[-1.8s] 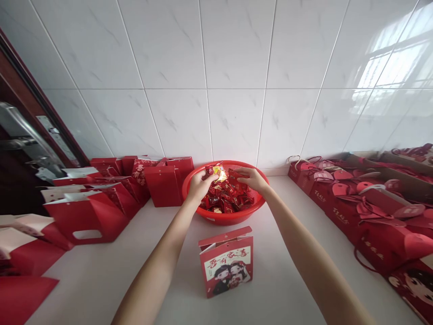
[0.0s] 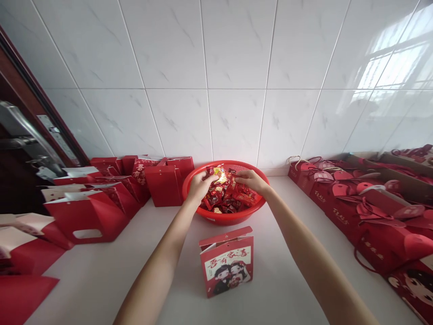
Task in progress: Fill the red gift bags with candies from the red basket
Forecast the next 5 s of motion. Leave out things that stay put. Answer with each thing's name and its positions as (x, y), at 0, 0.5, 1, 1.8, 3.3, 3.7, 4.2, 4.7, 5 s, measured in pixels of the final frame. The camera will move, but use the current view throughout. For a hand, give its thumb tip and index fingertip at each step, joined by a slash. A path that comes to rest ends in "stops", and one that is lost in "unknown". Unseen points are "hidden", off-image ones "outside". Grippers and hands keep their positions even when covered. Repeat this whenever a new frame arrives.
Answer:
left hand: (219, 175)/(219, 175) (221, 176)/(221, 175) (220, 174)/(219, 172) (216, 172)/(215, 170) (216, 171)/(215, 169) (217, 179)/(215, 165) (221, 177)/(224, 177) stops
right hand: (232, 180)/(233, 182) (233, 184)/(228, 177) (234, 179)/(229, 174) (231, 200)/(225, 198) (235, 175)/(237, 166) (239, 171)/(243, 168) (234, 182)/(231, 179) (234, 183)/(229, 178) (229, 179)/(227, 173)

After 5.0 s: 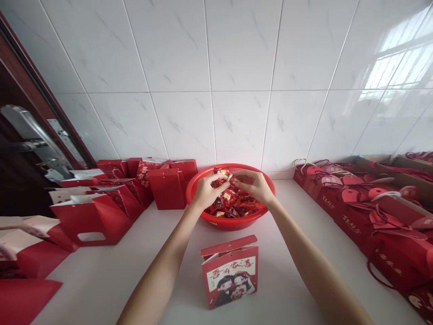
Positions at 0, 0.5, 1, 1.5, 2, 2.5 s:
left hand: (229, 183)/(229, 180) (229, 181)/(228, 175) (226, 185)/(229, 190) (226, 186)/(228, 195) (225, 187)/(226, 196) (229, 189)/(231, 193)
right hand: (234, 184)/(231, 176) (235, 185)/(234, 172) (241, 198)/(235, 179) (237, 195)/(237, 197) (232, 200)/(241, 206) (237, 201)/(242, 206)

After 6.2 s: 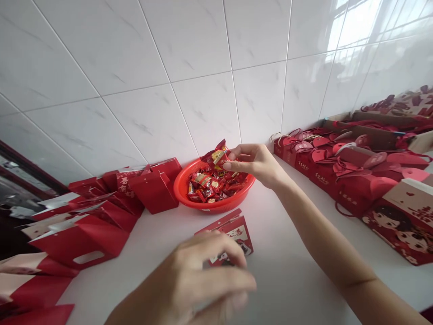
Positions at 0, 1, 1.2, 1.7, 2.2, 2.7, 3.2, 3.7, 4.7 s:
red gift bag with cartoon wedding couple: (230, 237) (219, 228) stops
handful of red and gold wrapped candies: (219, 157) (217, 196) (218, 199) (219, 199) (216, 203) (213, 206) (220, 208) (219, 214) hidden
left hand: (239, 291)/(263, 296) (214, 234)/(220, 207) (216, 234)/(219, 207) (217, 232)/(217, 203) (216, 233)/(213, 204) (215, 233)/(212, 193) (215, 230)/(215, 196) (217, 232)/(216, 196) (216, 238)/(219, 198)
right hand: (222, 167)/(232, 164) (234, 216)/(233, 202) (228, 213)/(231, 209) (228, 209)/(228, 209) unknown

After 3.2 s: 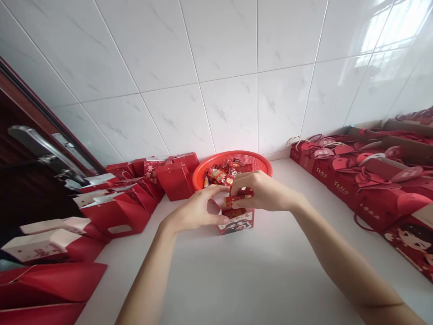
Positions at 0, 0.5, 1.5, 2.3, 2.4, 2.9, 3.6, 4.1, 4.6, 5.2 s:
red gift bag with cartoon wedding couple: (236, 218) (237, 220) (237, 219) (236, 217) (237, 218) (235, 219) (235, 219) (237, 218) (238, 218) (249, 216)
left hand: (231, 220)/(231, 190) (232, 222)/(233, 190) (232, 227)/(235, 192) (223, 203)/(234, 187) (222, 202)/(232, 185) (224, 207)/(222, 210) (223, 201)/(225, 203) (226, 201)/(228, 204) (226, 198)/(228, 204) (233, 192)/(233, 197)
right hand: (232, 204)/(234, 205) (232, 212)/(232, 215) unknown

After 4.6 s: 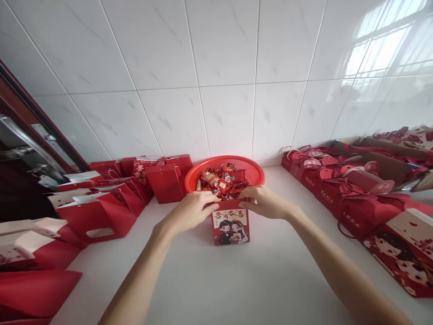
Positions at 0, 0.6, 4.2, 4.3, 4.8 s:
red gift bag with cartoon wedding couple: (231, 224) (241, 222) hidden hidden (391, 169)
left hand: (219, 203)/(221, 209) (227, 197)/(226, 202) (225, 229)/(232, 222) (191, 182)/(195, 174) (162, 166)/(164, 174)
right hand: (241, 203)/(247, 208) (248, 190)/(251, 196) (214, 273)/(212, 282) (217, 274)/(212, 281) (215, 272)/(209, 278)

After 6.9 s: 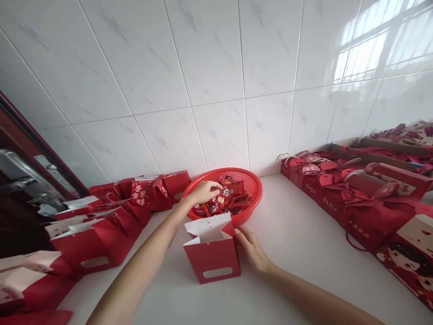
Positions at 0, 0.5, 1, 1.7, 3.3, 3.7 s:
left hand: (219, 192)/(223, 190) (227, 182)/(226, 179) (231, 180)/(229, 178) (232, 193)/(240, 182) (212, 214)/(215, 197) (221, 191)/(225, 181)

